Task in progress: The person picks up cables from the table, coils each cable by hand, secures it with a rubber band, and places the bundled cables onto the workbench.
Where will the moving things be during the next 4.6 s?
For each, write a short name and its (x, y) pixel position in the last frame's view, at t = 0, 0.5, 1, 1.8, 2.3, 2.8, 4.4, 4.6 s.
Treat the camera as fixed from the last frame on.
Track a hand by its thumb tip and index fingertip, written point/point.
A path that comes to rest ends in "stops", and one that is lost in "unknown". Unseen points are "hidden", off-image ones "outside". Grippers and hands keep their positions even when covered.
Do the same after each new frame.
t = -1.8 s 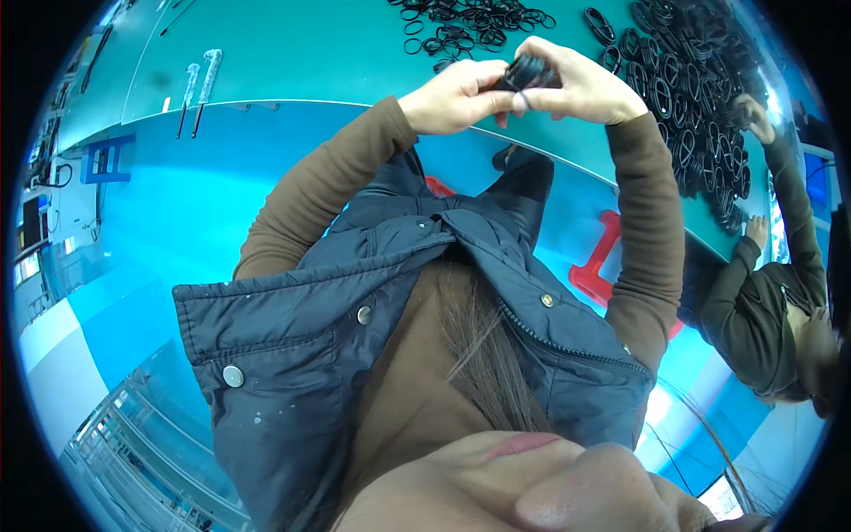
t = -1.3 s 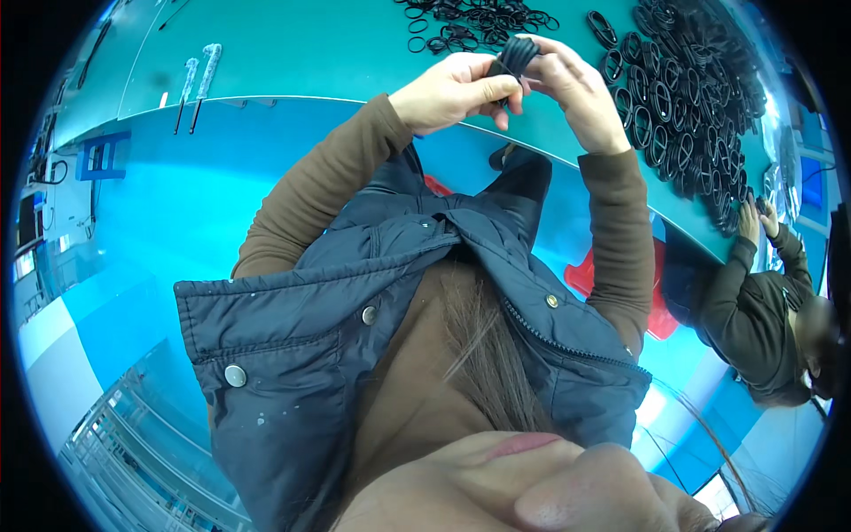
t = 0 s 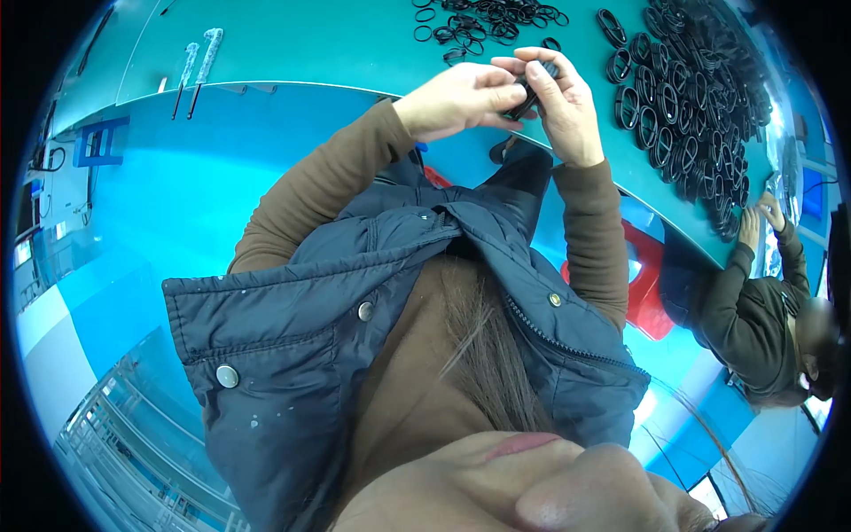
black cable: (528, 90) (525, 94) (527, 99) (526, 98) (557, 98) hidden hidden hidden
left hand: (518, 90)/(535, 92) (509, 93)/(518, 93) (513, 91)/(522, 100) (503, 113)/(516, 109) (534, 126)/(535, 124) (446, 46)/(457, 43) unknown
right hand: (532, 65)/(520, 54) (530, 73)/(519, 59) (525, 79)/(522, 61) (526, 83)/(520, 64) (555, 95)/(541, 86) (750, 143)/(769, 176) (783, 228)/(783, 205) (569, 186)/(611, 116)

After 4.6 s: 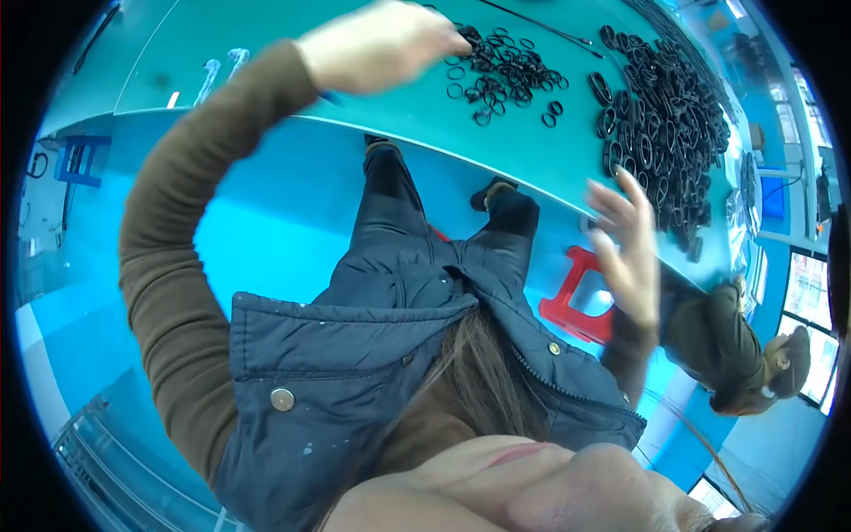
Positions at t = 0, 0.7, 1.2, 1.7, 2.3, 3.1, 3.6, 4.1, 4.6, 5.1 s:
black cable: hidden (485, 190) (496, 175) (471, 139) (502, 185) (464, 124) (504, 186) (479, 141) (507, 176) (476, 121)
left hand: (440, 42)/(439, 37) (493, 139)/(513, 127) (487, 132)/(508, 135) (496, 85)/(552, 77) (517, 190)/(533, 197) (465, 78)/(496, 75) (521, 180)/(542, 185) (501, 117)/(524, 117) (523, 176)/(536, 165) (498, 117)/(517, 96)
right hand: (590, 234)/(621, 176) (506, 237)/(507, 229) (525, 203)/(526, 196) (501, 212)/(499, 201) (536, 155)/(535, 153) (504, 223)/(499, 210) (546, 142)/(542, 140) (515, 214)/(511, 212) (545, 156)/(546, 149) (512, 238)/(507, 226)

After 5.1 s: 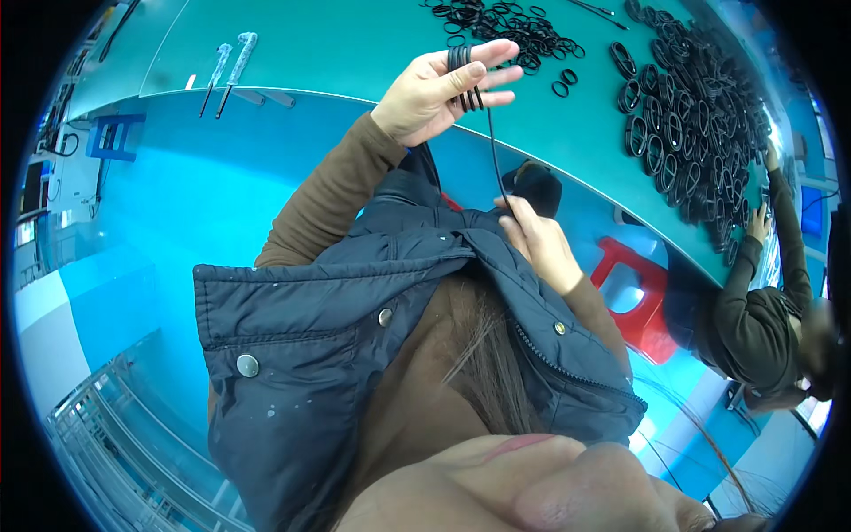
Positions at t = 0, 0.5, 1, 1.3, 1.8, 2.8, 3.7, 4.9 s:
black cable: (464, 77) (485, 128) (497, 114) (504, 127) (516, 130) (523, 127) (518, 137) (511, 136)
left hand: (480, 68)/(511, 49) (501, 123)/(531, 113) (512, 126)/(532, 105) (516, 131)/(538, 131) (527, 145)/(534, 157) (529, 159)/(531, 167) (524, 163)/(526, 173) (511, 173)/(521, 165)
right hand: (509, 213)/(505, 200) (531, 123)/(525, 121) (537, 155)/(539, 146) (537, 119)/(525, 105) (529, 121)/(495, 93) (505, 128)/(501, 106) (537, 132)/(518, 100) (491, 125)/(483, 101)

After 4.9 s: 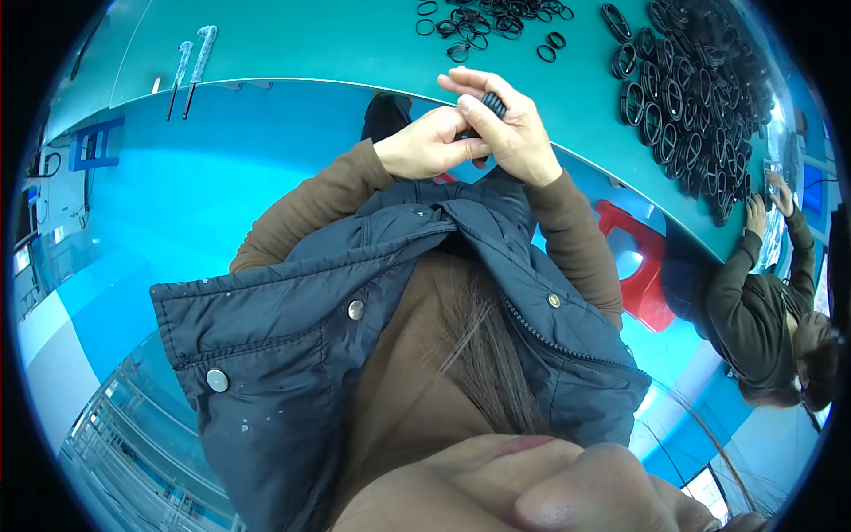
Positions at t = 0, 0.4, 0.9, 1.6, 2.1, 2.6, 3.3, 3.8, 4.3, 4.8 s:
black cable: (488, 112) (472, 81) (519, 17) (518, 22) (524, 28) (502, 21) (484, 25) (504, 27) (505, 36) (509, 76)
black rubber band: (547, 53) (551, 54) (554, 42) (558, 41) (554, 44) hidden hidden (536, 43) (543, 60) (531, 106)
left hand: (490, 152)/(502, 142) (483, 100)/(489, 103) (531, 39)/(527, 36) (534, 40)/(529, 45) (538, 47)/(540, 51) (522, 35)/(524, 41) (503, 40)/(504, 44) (516, 45)/(528, 47) (518, 54)/(526, 57) (519, 91)/(527, 100)
right hand: (464, 102)/(456, 75) (548, 59)/(554, 48) (564, 48)/(559, 45) (566, 48)/(563, 48) (558, 46)/(549, 46) (557, 26)/(562, 25) outside (545, 43)/(538, 43) (559, 60)/(543, 64) (544, 103)/(532, 106)

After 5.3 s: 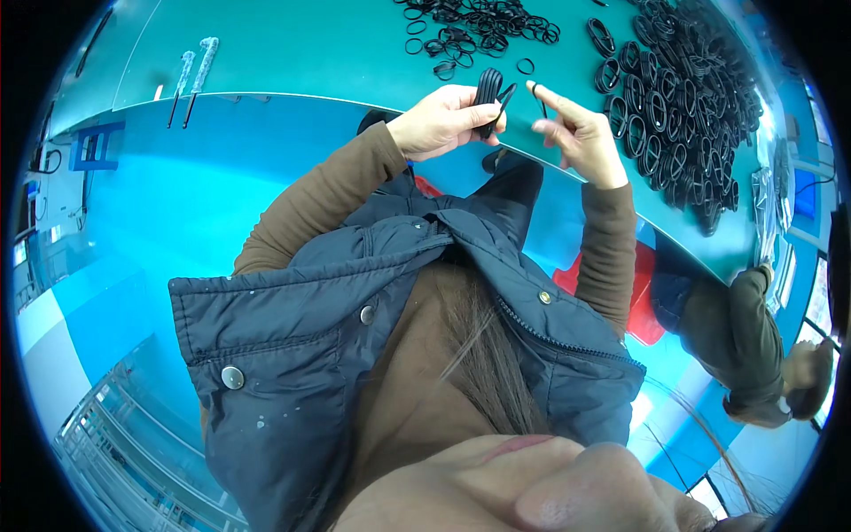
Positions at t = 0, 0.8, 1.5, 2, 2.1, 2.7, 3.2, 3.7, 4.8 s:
black cable: (488, 98) (494, 105) (511, 108) (509, 109) (501, 105) (501, 95) (507, 107) stops
black rubber band: (540, 101) (509, 73) (500, 118) (498, 125) (490, 122) hidden hidden hidden hidden
left hand: (494, 109)/(502, 118) (505, 129)/(503, 138) (508, 148)/(505, 144) (500, 139)/(492, 128) (493, 136)/(487, 125) (506, 120)/(513, 117) (491, 123)/(504, 123) (493, 122)/(510, 133) (493, 145)/(511, 140)
right hand: (541, 126)/(531, 91) (519, 100)/(508, 54) (506, 138)/(497, 102) (502, 128)/(497, 84) (496, 124)/(494, 79) (508, 93)/(502, 58) (516, 92)/(501, 76) (513, 94)/(498, 80) (516, 89)/(509, 74)

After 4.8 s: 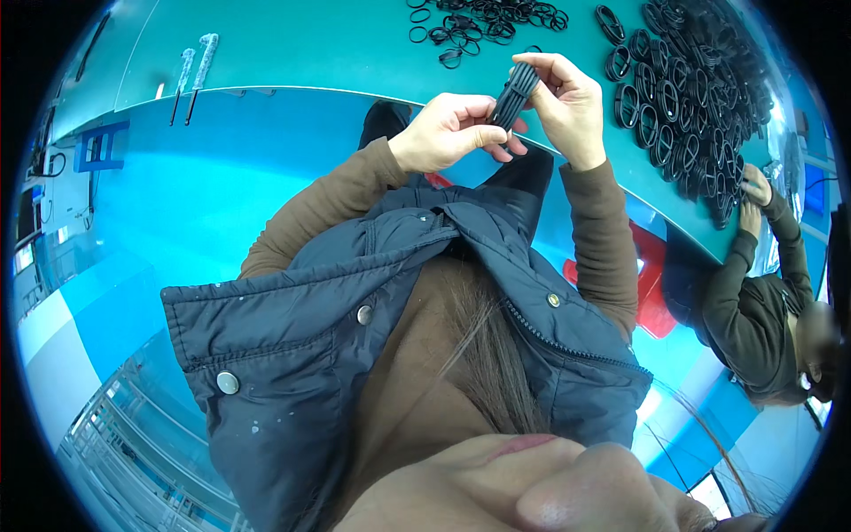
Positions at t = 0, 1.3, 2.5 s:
black cable: (513, 97) (585, 101) hidden
left hand: (502, 133)/(521, 128) (488, 126)/(503, 117) (453, 58)/(458, 49)
right hand: (524, 76)/(517, 61) (582, 110)/(590, 70) outside

